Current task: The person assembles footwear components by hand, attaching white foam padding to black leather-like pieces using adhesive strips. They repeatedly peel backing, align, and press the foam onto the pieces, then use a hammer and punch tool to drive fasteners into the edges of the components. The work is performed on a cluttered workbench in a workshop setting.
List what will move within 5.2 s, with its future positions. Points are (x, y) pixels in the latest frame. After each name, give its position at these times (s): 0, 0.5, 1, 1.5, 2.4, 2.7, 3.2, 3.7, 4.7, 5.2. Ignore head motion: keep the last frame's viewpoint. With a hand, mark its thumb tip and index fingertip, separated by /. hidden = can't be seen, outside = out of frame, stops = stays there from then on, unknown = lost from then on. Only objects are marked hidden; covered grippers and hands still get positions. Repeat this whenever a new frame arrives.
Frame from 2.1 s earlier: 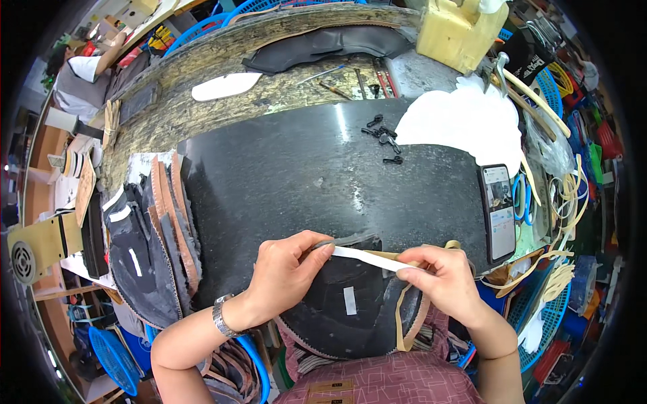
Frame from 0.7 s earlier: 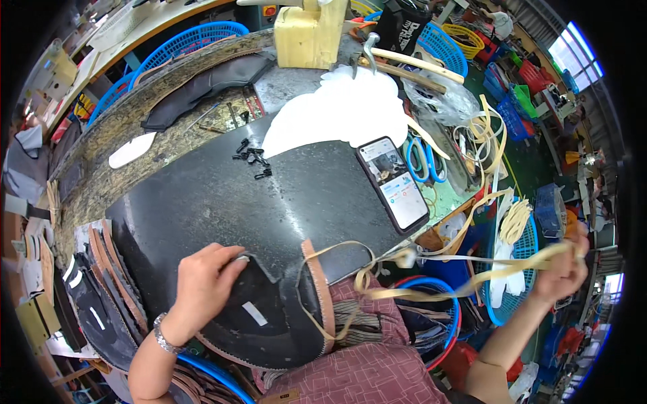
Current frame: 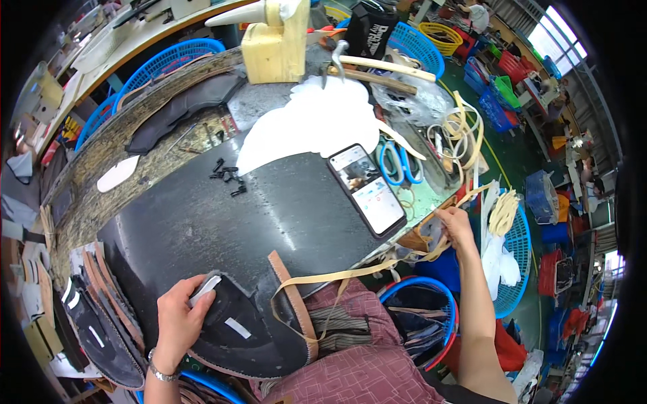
black shoe upper with grey fleece lining: (248, 329) (211, 277) (195, 245) (195, 245) (195, 245) (195, 245) (195, 245) (203, 242) (209, 307) (205, 289)
long tan tape backing strip: (369, 270) (340, 282) (340, 282) (340, 282) (340, 282) (340, 282) (340, 282) (340, 282) hidden hidden
white crescent foam pad: hidden hidden (345, 122) (367, 43) (274, 251) (240, 249) (233, 274) (230, 278) (267, 336) (258, 330)
left hand: (209, 296)/(200, 275) (167, 251)/(161, 207) (305, 275)/(309, 246) (347, 146)/(334, 139) (230, 361)/(224, 364) (212, 356)/(192, 331) (194, 289)/(163, 260) (165, 212)/(145, 201) (193, 326)/(181, 315) (188, 310)/(178, 284)
right hand: (436, 212)/(438, 219) (358, 149)/(354, 134) (348, 116)/(349, 115) (402, 18)/(400, 32) (281, 239)/(277, 234) (253, 229)/(252, 228) (243, 248)/(242, 238) (188, 200)/(209, 188) (218, 303)/(219, 296) (228, 292)/(209, 268)

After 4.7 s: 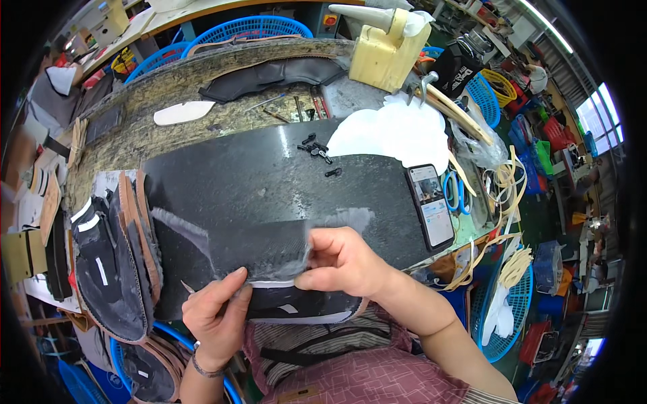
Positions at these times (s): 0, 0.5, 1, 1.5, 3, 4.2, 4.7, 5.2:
black shoe upper with grey fleece lining: (273, 273) (268, 254) (277, 255) (287, 300) (296, 287) (186, 160) (192, 143) (192, 143)
black shoe upper with grey fleece lining: (108, 275) (108, 275) (108, 275) (108, 275) (108, 275) (112, 271) (165, 316) (262, 240)
left hand: (247, 290)/(244, 274) (244, 271)/(242, 241) (258, 280)/(260, 244) (252, 238)/(253, 223) (266, 255)/(283, 231) (87, 240)/(75, 223) (105, 276)/(86, 246) (295, 277)/(305, 250)
right hand: (292, 270)/(293, 263) (300, 262)/(284, 233) (298, 242)/(283, 230) (296, 230)/(282, 215) (361, 302)/(332, 308) (239, 166)/(213, 153) (423, 137)/(429, 131) (421, 116)/(429, 111)

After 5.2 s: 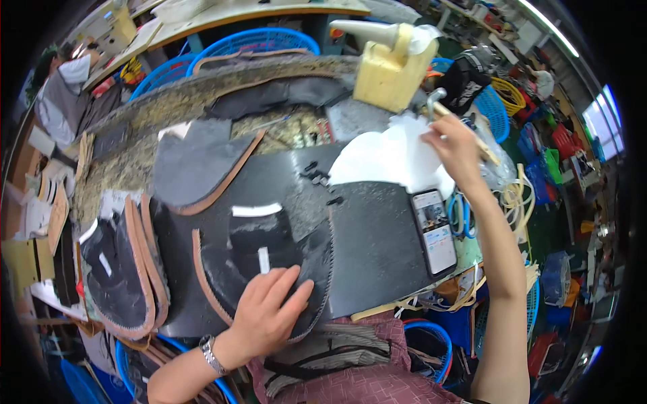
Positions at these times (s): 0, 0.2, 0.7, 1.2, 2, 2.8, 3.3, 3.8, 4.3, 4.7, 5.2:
black shoe upper with grey fleece lining: (265, 268) (264, 272) (264, 272) (268, 269) (265, 287) (291, 322) (298, 316) (299, 323) (287, 299) (294, 296) (293, 294)
white crescent foam pad: (420, 151) (355, 212) (277, 313) (280, 313) (307, 330) hidden hidden hidden hidden hidden hidden
left hand: (296, 303)/(306, 280) (265, 289)/(244, 243) (247, 312)/(229, 274) (244, 241)/(222, 212) (257, 307)/(255, 295) (259, 276)/(262, 263) (269, 282)/(275, 263) (278, 271)/(270, 258) (270, 245)/(275, 236) (296, 278)/(283, 247) (321, 291)/(308, 248)
right hand: (428, 141)/(436, 136) (392, 210)/(391, 199) (317, 292)/(320, 286) (297, 228)/(313, 216) (309, 268)/(298, 254) (304, 264)/(290, 252) (319, 276)/(306, 263) (370, 350)/(356, 332) (347, 323)/(318, 316) (355, 325)/(319, 318) (360, 328)/(337, 288)

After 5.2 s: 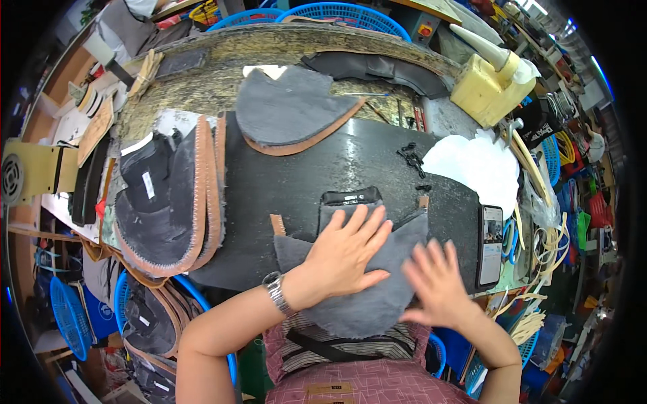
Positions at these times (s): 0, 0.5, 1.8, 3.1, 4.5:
black shoe upper with grey fleece lining: (356, 268) (360, 264) (377, 234) (290, 104) (290, 104)
left hand: (385, 272)/(387, 225) (341, 216)/(351, 192) (190, 186)/(165, 161) (479, 190)/(479, 182) (431, 206)/(438, 195)
right hand: (402, 319)/(400, 273) (395, 213)/(378, 203) (419, 249)/(412, 242) (511, 155)/(516, 139) (507, 175)/(482, 175)

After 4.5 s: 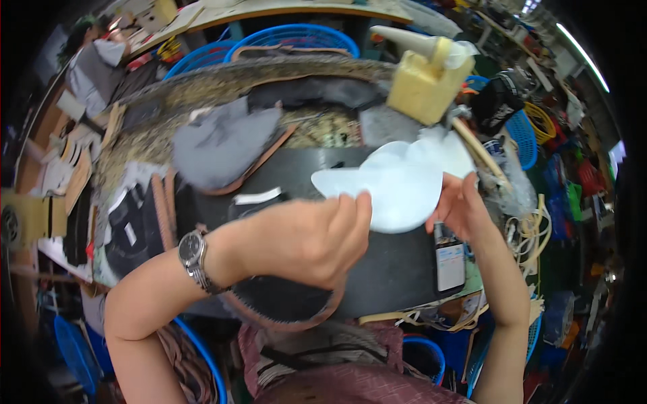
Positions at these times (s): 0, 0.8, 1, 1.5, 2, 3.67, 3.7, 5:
black shoe upper with grey fleece lining: (278, 283) (278, 283) (278, 283) (265, 297) (255, 304) (293, 306) (293, 305) (310, 286)
white crescent foam pad: (389, 196) (295, 294) (292, 292) (286, 331) (289, 352) hidden hidden hidden
left hand: (342, 225)/(347, 214) (267, 293)/(255, 252) (249, 267)/(236, 229) (250, 268)/(238, 229) (237, 310)/(224, 273) (273, 266)/(278, 251) (274, 267)/(280, 252) (297, 247)/(306, 219)
right hand: (445, 175)/(420, 180) (332, 266)/(339, 263) (339, 239)/(350, 228) (296, 270)/(311, 273) (304, 335)/(292, 309) (316, 264)/(310, 254) (317, 266)/(310, 255) (366, 310)/(334, 299)

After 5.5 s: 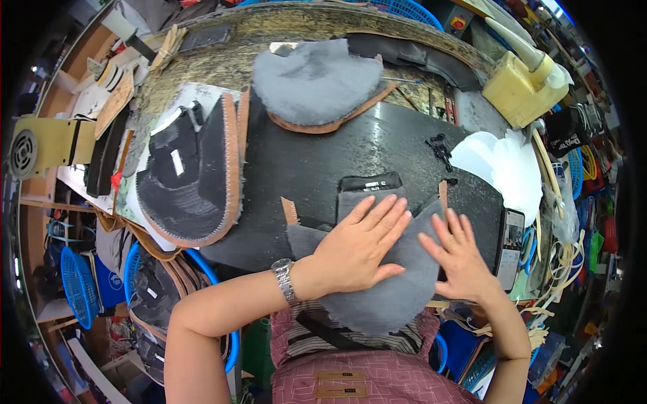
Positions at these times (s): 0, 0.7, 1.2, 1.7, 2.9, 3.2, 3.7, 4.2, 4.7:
black shoe upper with grey fleece lining: (374, 263) (373, 247) (395, 213) (317, 74) stops
black shoe upper with grey fleece lining: (187, 174) (187, 174) (187, 174) (185, 189) (363, 207) stops
white crescent foam pad: hidden hidden hidden hidden (553, 170) (518, 144) (537, 155) (549, 163) (521, 169)
left hand: (399, 268)/(406, 213) (406, 215)/(390, 215) (214, 142)/(189, 105) (115, 165)/(103, 141) (544, 165)/(541, 173) (505, 143)/(506, 154) (480, 130)/(479, 135) (474, 129)/(470, 131) (516, 185)/(506, 157)
right hand: (428, 285)/(418, 242) (393, 302)/(385, 290) (412, 274)/(401, 267) (471, 149)/(473, 129) (556, 199)/(561, 190) (524, 177)/(526, 170) (603, 196)/(599, 188) (567, 173)/(563, 170) (521, 200)/(537, 177)

